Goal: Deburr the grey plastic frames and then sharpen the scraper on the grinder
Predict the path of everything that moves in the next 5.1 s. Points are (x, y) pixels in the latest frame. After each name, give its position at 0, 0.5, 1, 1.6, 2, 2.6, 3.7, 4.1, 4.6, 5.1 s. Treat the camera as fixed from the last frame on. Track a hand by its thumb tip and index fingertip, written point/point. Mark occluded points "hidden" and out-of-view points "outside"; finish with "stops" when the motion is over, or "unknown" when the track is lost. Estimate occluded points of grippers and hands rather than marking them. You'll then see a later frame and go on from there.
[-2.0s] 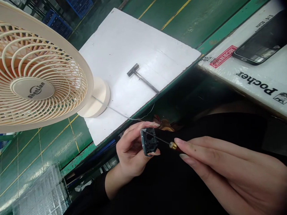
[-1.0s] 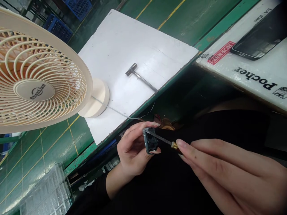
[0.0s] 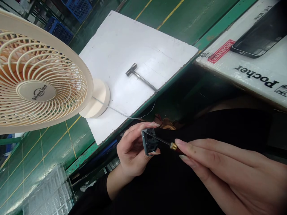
grey plastic frame: (149, 142) (151, 142) (152, 141) (153, 140) (149, 132) (167, 130) (174, 145) (175, 145) (175, 141) (174, 141)
small file with red wooden handle: (174, 146) (177, 147) (179, 146) (178, 144) (180, 141) outside outside stops
left hand: (162, 154)/(147, 126) (164, 154)/(150, 127) (166, 153)/(150, 126) (165, 152)/(151, 125) (156, 138)/(145, 119) (169, 125)/(168, 115) (177, 140)/(175, 128) (177, 140)/(176, 128) (178, 143)/(173, 127) (177, 143)/(172, 127)
right hand: (195, 160)/(175, 144) (201, 159)/(183, 150) (201, 160)/(180, 147) (196, 159)/(179, 145) (189, 152)/(176, 143) (276, 89)/outside (181, 142)/(178, 131) (181, 143)/(178, 138) (186, 141)/(193, 150) (183, 143)/(191, 147)

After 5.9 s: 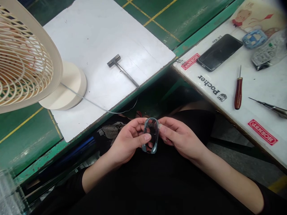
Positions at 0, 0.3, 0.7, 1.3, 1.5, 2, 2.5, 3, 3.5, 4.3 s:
grey plastic frame: (151, 136) (153, 132) (150, 134) (155, 137) (156, 137) (157, 132) (154, 131) (153, 132) (153, 132) (155, 131)
left hand: (154, 137)/(152, 122) (156, 141)/(152, 128) (152, 140)/(145, 133) (151, 130)/(148, 128) (150, 129)/(149, 127) (156, 139)/(153, 129) (153, 135)/(150, 125) (149, 129)/(150, 121) (148, 128)/(150, 126) (154, 134)/(155, 127)
right hand: (157, 126)/(155, 129) (158, 131)/(158, 132) (157, 137)/(156, 137) (162, 123)/(161, 127) (162, 123)/(160, 127) (163, 121)/(165, 127) stops

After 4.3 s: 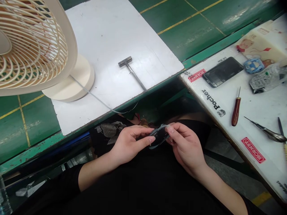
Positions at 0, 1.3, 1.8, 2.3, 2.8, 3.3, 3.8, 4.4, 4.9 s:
left hand: (157, 139)/(158, 132) (155, 133)/(155, 129) (158, 146)/(157, 130) (158, 150)/(153, 139) (155, 144)/(153, 129) (157, 137)/(153, 132) (160, 144)/(156, 130) (157, 141)/(155, 128) (155, 136)/(154, 124)
right hand: (168, 127)/(167, 134) (168, 127)/(166, 132) (168, 128)/(167, 133) (166, 147)/(164, 147) (169, 139)/(169, 141) (169, 133)/(168, 138) (166, 127)/(163, 130) (166, 130)/(164, 136) (167, 130)/(164, 135)

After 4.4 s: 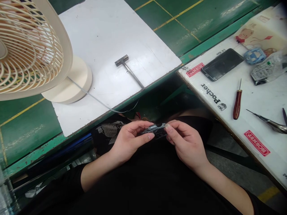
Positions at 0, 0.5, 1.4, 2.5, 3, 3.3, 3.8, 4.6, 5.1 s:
left hand: (156, 138)/(154, 125) (154, 133)/(152, 121) (156, 129)/(154, 126) (162, 144)/(157, 126) (159, 142)/(156, 130) (159, 141)/(156, 132) (160, 139)/(156, 130) (159, 141)/(155, 132) (158, 138)/(155, 130)
right hand: (165, 126)/(164, 132) (166, 126)/(164, 132) (165, 124)/(162, 129) (158, 123)/(159, 129) (163, 122)/(157, 124) (163, 124)/(158, 126) (165, 125)/(160, 125) (160, 130)/(160, 136) (161, 131)/(161, 134)

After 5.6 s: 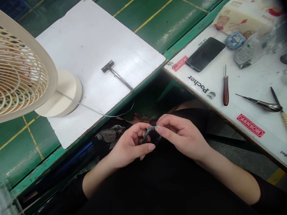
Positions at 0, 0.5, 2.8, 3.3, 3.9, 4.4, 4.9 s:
grey plastic frame: (152, 136) (153, 122) (146, 130) (135, 134) stops
pointed metal scraper: (261, 104) (261, 104) (185, 128) (153, 137) stops
left hand: (156, 147)/(154, 130) (153, 136)/(148, 117) (142, 133)/(144, 125) (131, 141)/(134, 131) (130, 141)/(132, 124) (128, 140)/(131, 120) (130, 139)/(132, 120)
right hand: (155, 127)/(157, 133) (155, 127)/(155, 133) (178, 134)/(170, 130) (155, 138)/(143, 136) stops

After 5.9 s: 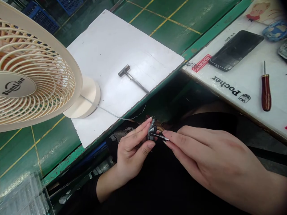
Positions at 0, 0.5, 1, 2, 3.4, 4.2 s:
grey plastic frame: (152, 130) (151, 127) (150, 127) (153, 127) (148, 128) (170, 128)
pointed metal scraper: (166, 139) (167, 133) (165, 130) (162, 128) (278, 97) outside
left hand: (155, 144)/(153, 124) (154, 139)/(152, 121) (154, 138)/(151, 120) (156, 138)/(154, 120) (143, 125)/(146, 116) (168, 127)/(171, 117)
right hand: (175, 142)/(164, 136) (170, 135)/(161, 129) (173, 133)/(163, 124) (178, 132)/(164, 124) (251, 100)/(248, 92) (195, 122)/(191, 114)

